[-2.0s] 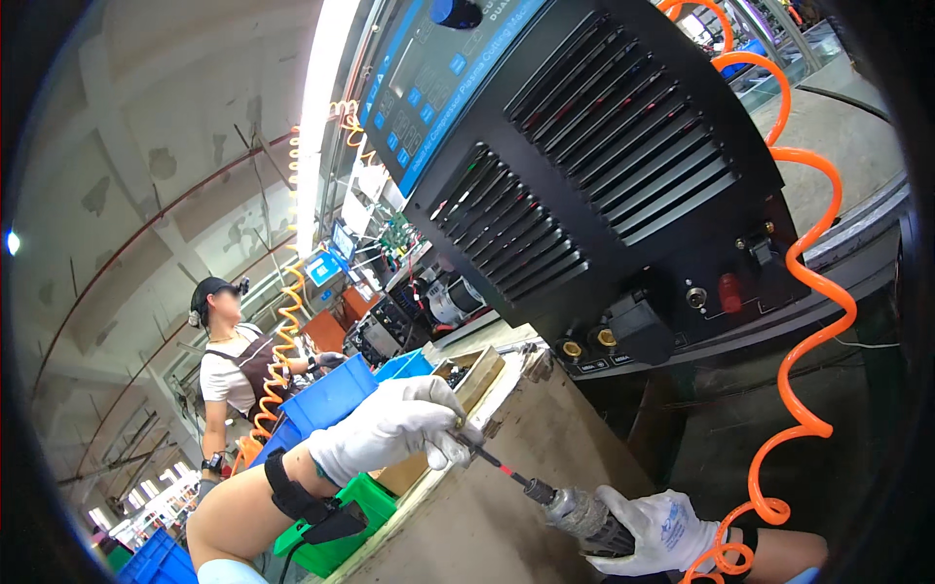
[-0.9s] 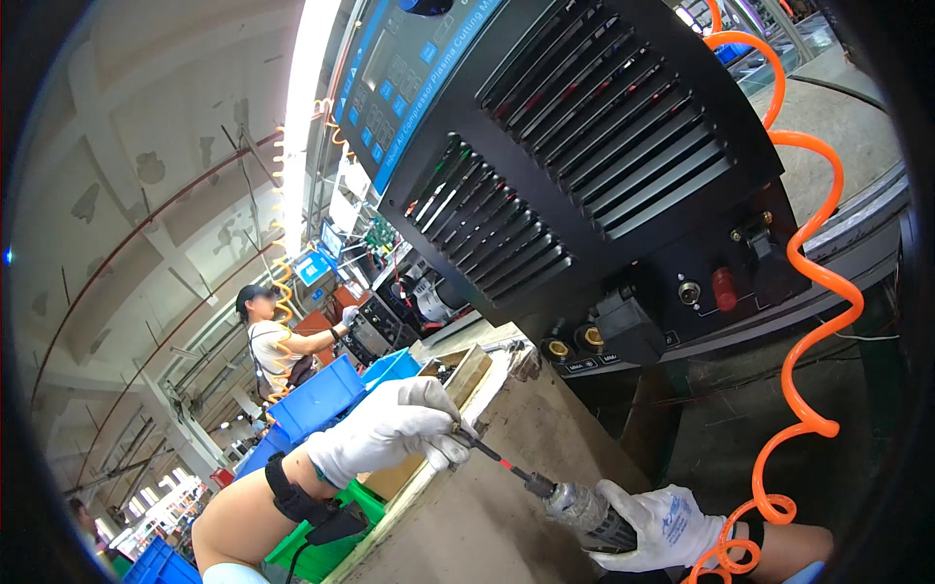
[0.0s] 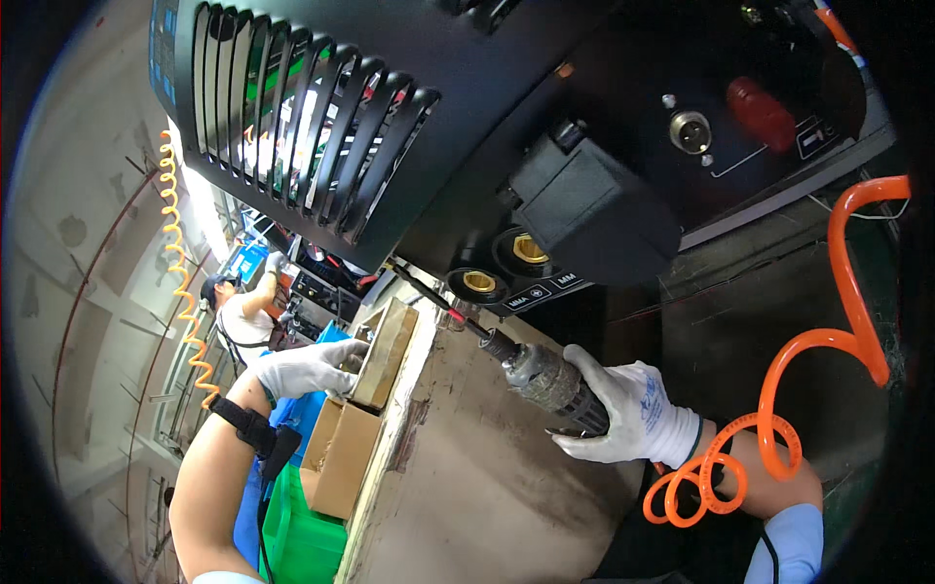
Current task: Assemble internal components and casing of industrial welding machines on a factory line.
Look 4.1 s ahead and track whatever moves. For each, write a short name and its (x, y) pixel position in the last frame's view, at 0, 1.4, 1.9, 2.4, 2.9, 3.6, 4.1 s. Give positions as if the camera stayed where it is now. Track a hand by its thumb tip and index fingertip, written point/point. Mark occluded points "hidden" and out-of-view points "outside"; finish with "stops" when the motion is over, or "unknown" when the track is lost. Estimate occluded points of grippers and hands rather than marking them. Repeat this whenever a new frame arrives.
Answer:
pneumatic screwdriver with orange coiled hose: (549, 384) (558, 392) (562, 377) (577, 410) (742, 478) hidden hidden
left hand: (359, 387)/(373, 354) (359, 389)/(383, 358) (362, 384)/(382, 361) (364, 383)/(380, 360) (392, 391)/(389, 380) (351, 338)/(390, 329) (203, 289)/(241, 271)
right hand: (561, 435)/(567, 343) (561, 446)/(569, 345) (568, 415)/(572, 332) (579, 463)/(594, 369) (731, 519)/(740, 496) unknown

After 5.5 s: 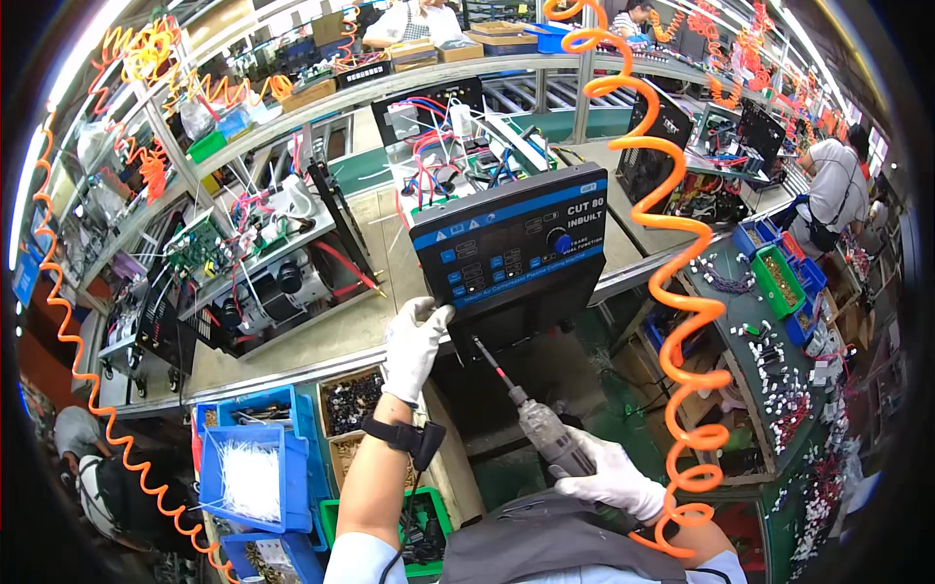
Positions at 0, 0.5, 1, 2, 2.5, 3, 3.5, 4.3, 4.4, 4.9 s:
pneumatic screwdriver with orange coiled hose: (552, 439) (534, 431) (522, 435) (559, 466) (562, 474) (577, 468) (584, 477) (612, 489) (622, 487) (631, 456)
left hand: (446, 308)/(431, 301) (449, 309)/(444, 305) (439, 298)/(444, 301) (355, 400)/(356, 397) (351, 402)/(342, 391) (337, 402)/(334, 403) (476, 378)/(481, 369) (525, 391)/(529, 394) (533, 392)/(532, 400) (572, 354)/(568, 342)
right hand: (558, 488)/(561, 428) (534, 472)/(537, 424) (517, 477)/(523, 433) (551, 494)/(543, 477) (557, 501)/(551, 487) (573, 498)/(564, 475) (595, 524)/(587, 468) (626, 526)/(609, 481) (641, 515)/(610, 498) (643, 491)/(620, 460)

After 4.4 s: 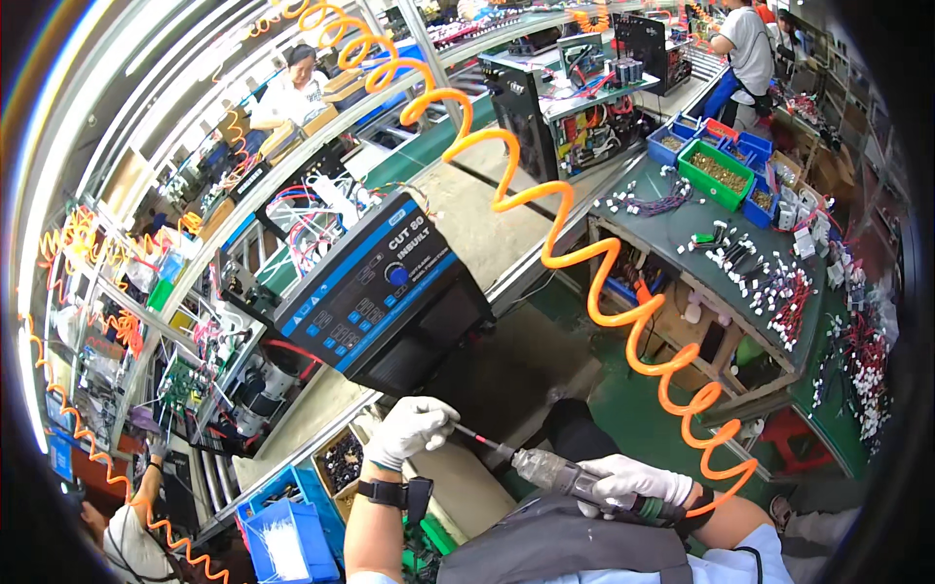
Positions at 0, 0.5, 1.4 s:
pneumatic screwdriver with orange coiled hose: (560, 476) (558, 443) (541, 356)
left hand: (443, 411)/(454, 416) (454, 368)/(456, 355) (369, 330)/(361, 254)
right hand: (583, 502)/(559, 487) (574, 478)/(556, 448) (542, 376)/(535, 364)

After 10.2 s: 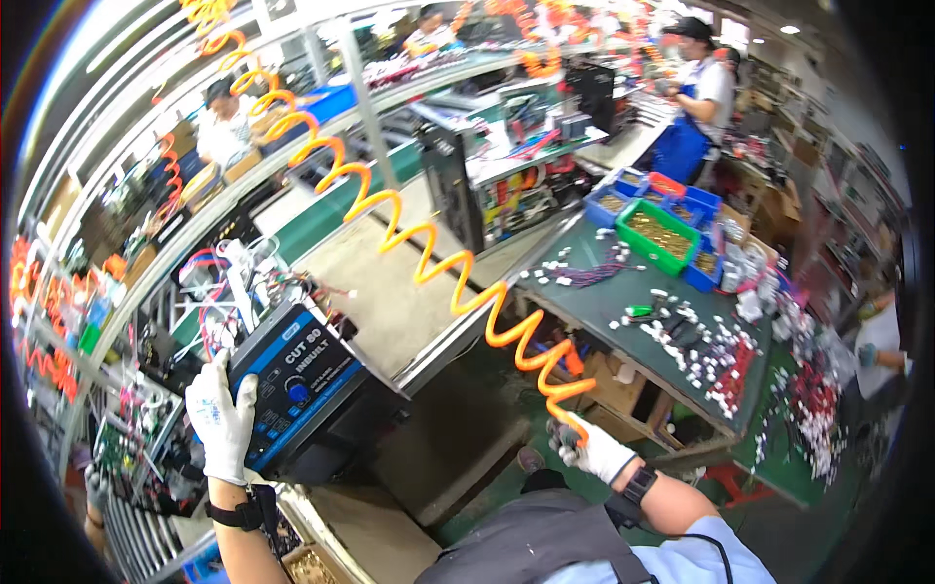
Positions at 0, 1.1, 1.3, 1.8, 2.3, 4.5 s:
black welding machine with blue panel: (285, 372) (280, 364) (295, 355) (310, 330) (255, 328) (285, 314)
left hand: (247, 382)/(224, 354) (288, 419)/(221, 417) (289, 460)/(242, 475) (282, 454)/(249, 430) (221, 412)/(196, 407) outside
right hand: (565, 411)/(557, 428) (518, 317)/(507, 327) (500, 342)/(498, 356) (396, 352)/(405, 317) (291, 306)/(277, 283) (400, 223)/(412, 188)

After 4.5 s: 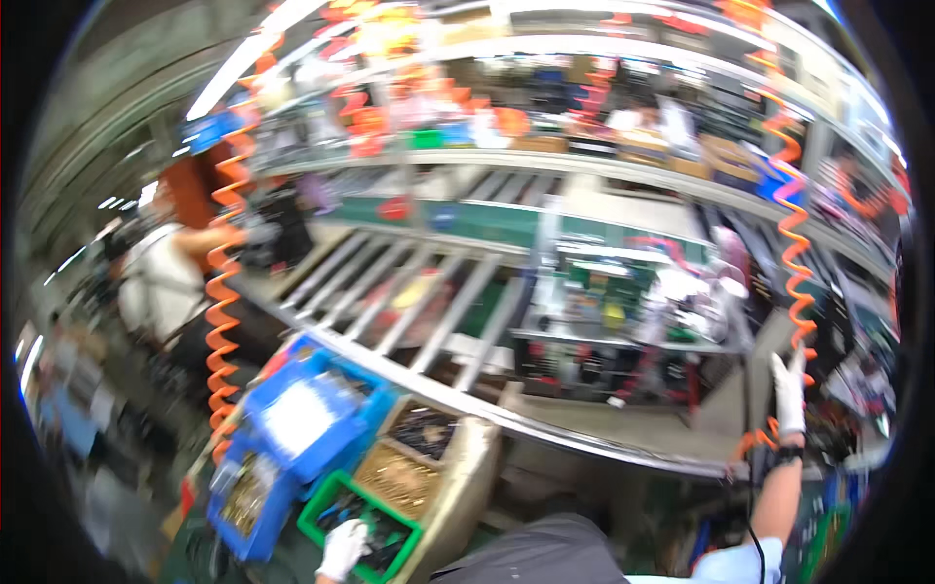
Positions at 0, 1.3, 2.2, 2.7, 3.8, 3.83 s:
small black plastic part: hidden (384, 526) (637, 322) (583, 312) stops
left hand: (369, 529)/(370, 525) (378, 543)/(373, 528) (588, 359)/(567, 313) (570, 325)/(571, 323) (569, 318)/(562, 304) (567, 314)/(560, 299)
right hand: (775, 360)/(799, 341) (577, 464)/(569, 446) (621, 326)/(613, 314) (600, 316)/(582, 293) (586, 316)/(576, 294) (588, 317)/(579, 292)

